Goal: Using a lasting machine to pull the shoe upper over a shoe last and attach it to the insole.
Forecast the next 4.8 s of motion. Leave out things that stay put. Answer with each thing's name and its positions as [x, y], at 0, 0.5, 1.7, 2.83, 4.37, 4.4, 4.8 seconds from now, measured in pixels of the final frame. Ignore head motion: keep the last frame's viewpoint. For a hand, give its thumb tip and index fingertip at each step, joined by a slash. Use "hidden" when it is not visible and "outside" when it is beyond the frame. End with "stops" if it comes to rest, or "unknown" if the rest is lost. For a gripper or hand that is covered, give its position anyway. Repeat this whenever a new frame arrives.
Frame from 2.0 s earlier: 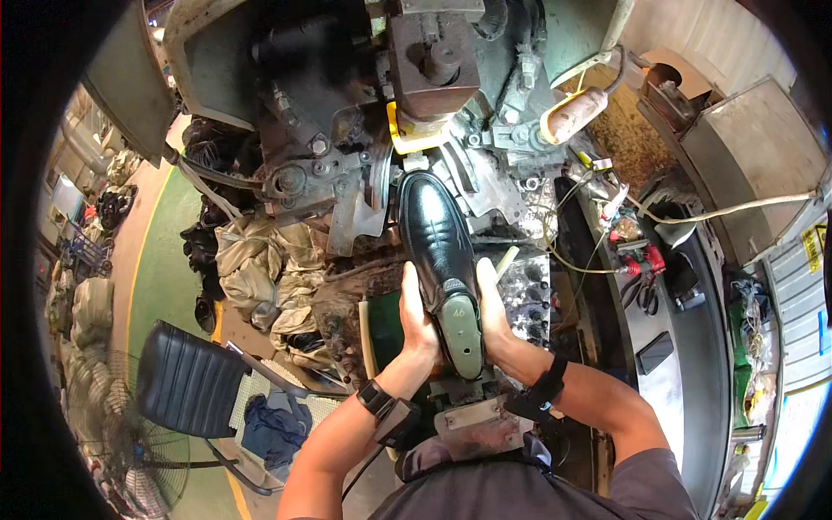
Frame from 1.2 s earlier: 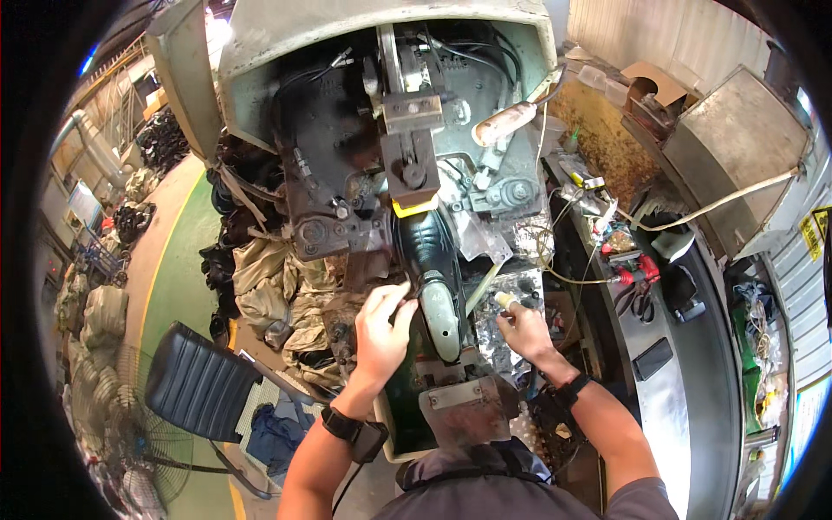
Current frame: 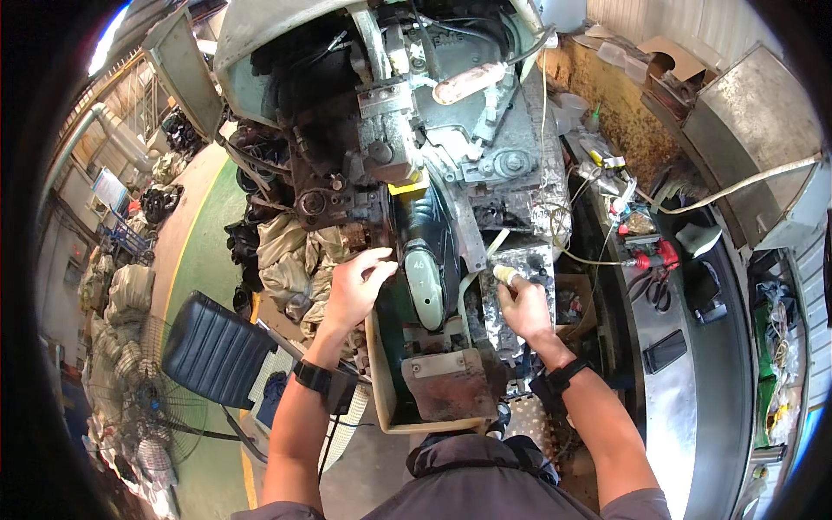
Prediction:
black leather shoe on green last: [424, 250] [424, 250] [424, 250] [458, 329] outside stops
black leather shoe upper: [703, 290] [703, 290] [703, 290] [703, 290] [703, 290] [703, 290] [737, 313]
left hand: [390, 269]/[391, 257] [421, 217]/[428, 219] [398, 252]/[403, 228] [416, 280]/[411, 253] [668, 400]/[670, 385] [672, 397]/[676, 383] [709, 352]/[711, 345]
right hand: [503, 288]/[500, 273] [503, 288]/[501, 275] [508, 288]/[509, 277] [481, 425]/[492, 383] [644, 444]/[651, 435] [639, 442]/[645, 434] [672, 455]/[678, 453]

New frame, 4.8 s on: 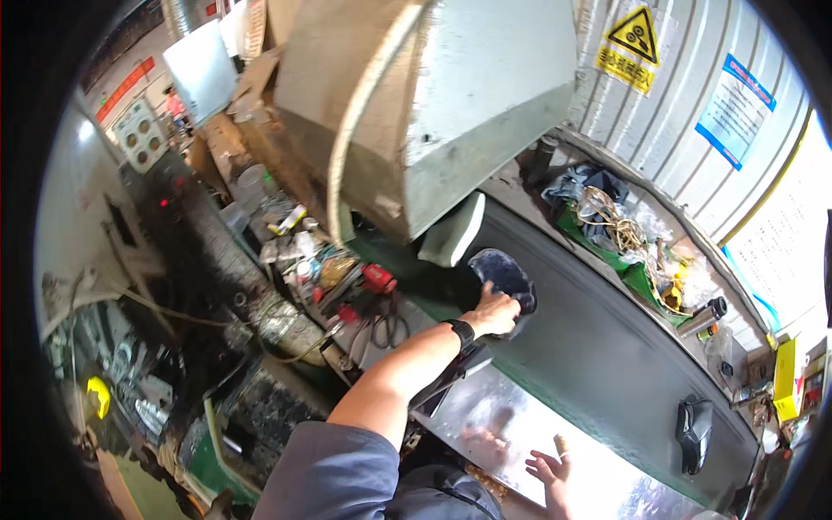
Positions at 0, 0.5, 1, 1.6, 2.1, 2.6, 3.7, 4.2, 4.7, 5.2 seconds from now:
black leather shoe upper: [499, 286] [571, 440] [594, 448] [608, 472] [521, 448] [510, 460] [393, 497] [182, 484] [160, 441] [168, 438]
green shoe last: [452, 231] [467, 232] [513, 322] [537, 428] [528, 473] [522, 503] outside outside [159, 497] [165, 491]
left hand: [511, 330]/[511, 318] [461, 272]/[438, 233] [480, 362]/[507, 343] [532, 492]/[530, 487] [533, 392]/[524, 395] [523, 402]/[510, 401] [361, 432]/[353, 425] [150, 466]/[161, 456] [169, 454]/[179, 448] [179, 450]/[186, 439]
right hand: [537, 460]/[556, 441] [573, 481]/[569, 474] [600, 497]/[598, 483] [609, 515]/[611, 498] [496, 511]/[523, 500] outside/[530, 494] [432, 489]/[440, 457] [215, 476]/[212, 464] [185, 435]/[186, 428] [196, 428]/[199, 420]

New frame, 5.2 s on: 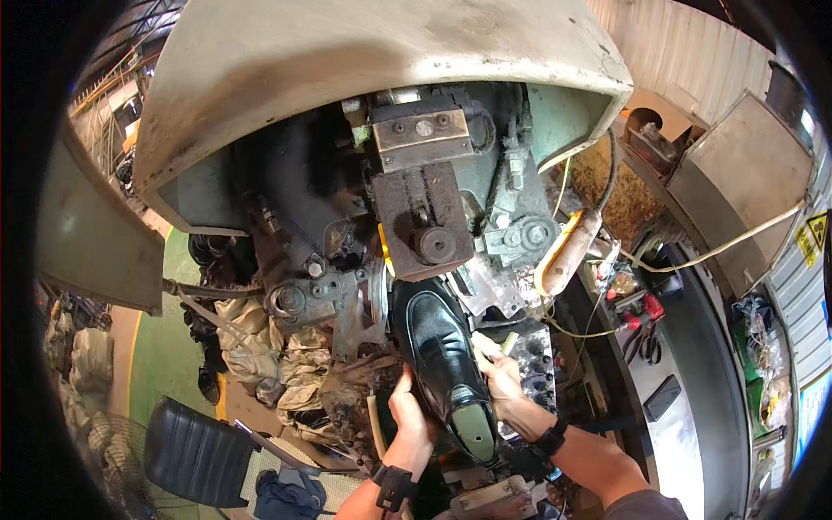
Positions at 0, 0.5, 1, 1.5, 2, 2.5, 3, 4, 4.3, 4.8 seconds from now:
left hand: [407, 365]/[428, 357] [401, 362]/[420, 357] [397, 362]/[412, 363] [383, 472]/[380, 467] [369, 460]/[367, 453] [486, 404]/[431, 365] [480, 398]/[432, 367] unknown
right hand: [473, 352]/[467, 344] [469, 348]/[464, 337] [479, 350]/[475, 343] [535, 377]/[551, 363] [556, 376]/[563, 364] [515, 397]/[515, 378] [512, 401]/[511, 391] stops

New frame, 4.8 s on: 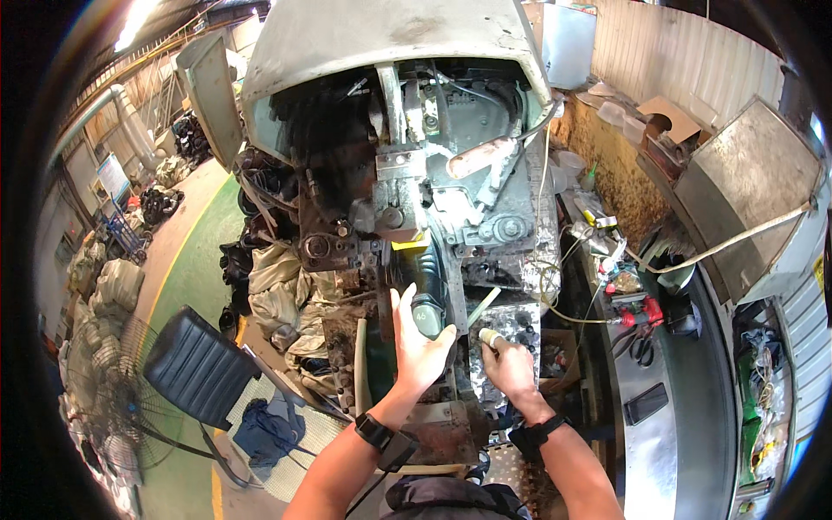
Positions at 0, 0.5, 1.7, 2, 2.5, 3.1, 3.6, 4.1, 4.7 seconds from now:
black leather shoe upper: [420, 276] [420, 276] [502, 419] [577, 477] outside hidden hidden hidden hidden
green shoe last: [426, 318] [426, 318] [526, 515] [636, 488] hidden hidden hidden hidden hidden
black leather shoe upper: [680, 312] [680, 312] [680, 312] [680, 312] [680, 312] [680, 312] [670, 401] [669, 509] outside
green shoe last: [675, 273] [675, 273] [675, 273] [675, 273] [675, 273] [675, 273] [675, 273] [721, 306] [724, 441]
left hand: [447, 328]/[408, 287] [454, 329]/[416, 286] [478, 375]/[491, 346] [580, 425]/[576, 434] [583, 459]/[578, 452] [669, 403]/[671, 389] [709, 398]/[705, 395] [660, 314]/[666, 283] [654, 471]/[670, 476]
right hand: [485, 346]/[486, 338] [492, 345]/[494, 335] outside/[584, 481] [620, 509]/[645, 492] [664, 501]/[671, 497] outside/[631, 512] [662, 505]/[663, 507] outside outside

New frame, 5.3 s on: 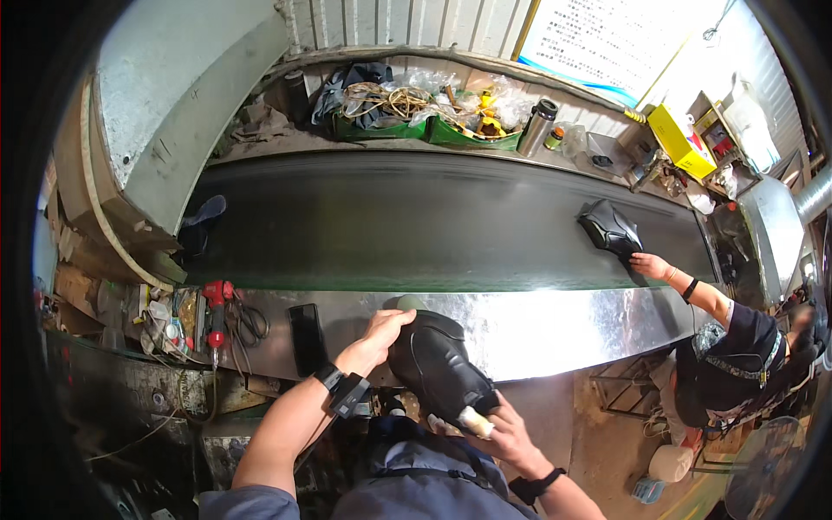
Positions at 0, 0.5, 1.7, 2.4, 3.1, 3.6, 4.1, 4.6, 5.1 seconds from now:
black leather shoe upper: [439, 364] [432, 356] outside hidden outside stops
green shoe last: [435, 357] [461, 399] outside hidden outside stops
left hand: [418, 309]/[421, 318] [409, 308]/[394, 313] outside outside outside outside outside outside outside
right hand: [470, 429]/[472, 413] [454, 422]/[475, 369] outside/[266, 505] outside outside outside [248, 457]/[246, 417] [230, 462]/[220, 435] [241, 494]/[227, 479]

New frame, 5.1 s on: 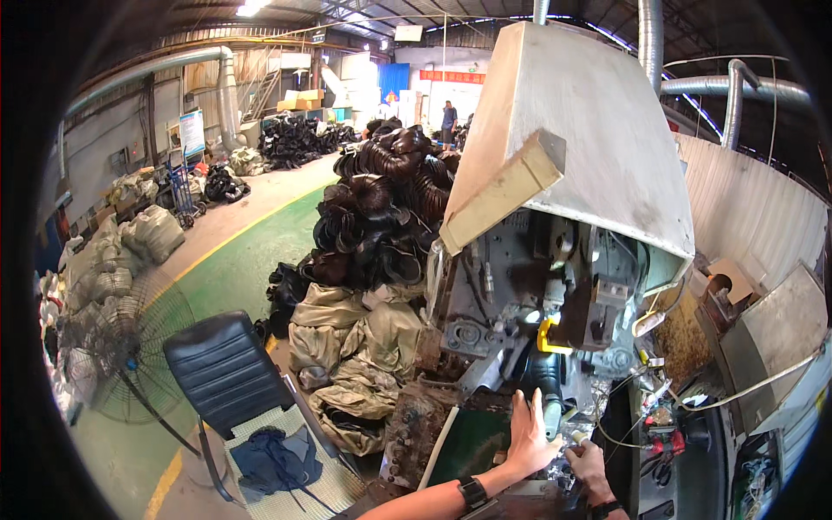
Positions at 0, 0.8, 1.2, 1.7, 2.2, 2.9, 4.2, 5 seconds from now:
black leather shoe upper: [543, 380] [543, 380] [543, 380] [543, 380] [543, 380] [543, 380] [517, 479] hidden
green shoe last: [551, 417] [551, 417] [551, 417] [551, 417] [551, 417] [551, 417] outside hidden
left hand: [561, 433]/[534, 389] [552, 427]/[531, 386] [547, 428]/[525, 386] [541, 434]/[515, 388] [456, 443]/[443, 420] [432, 475]/[425, 467] [504, 443]/[506, 425] outside
right hand: [565, 453]/[575, 442] [557, 449]/[564, 444] [556, 448]/[562, 440] [558, 447]/[562, 435] [561, 443]/[566, 439] [575, 442]/[579, 430] outside/[571, 506] unknown

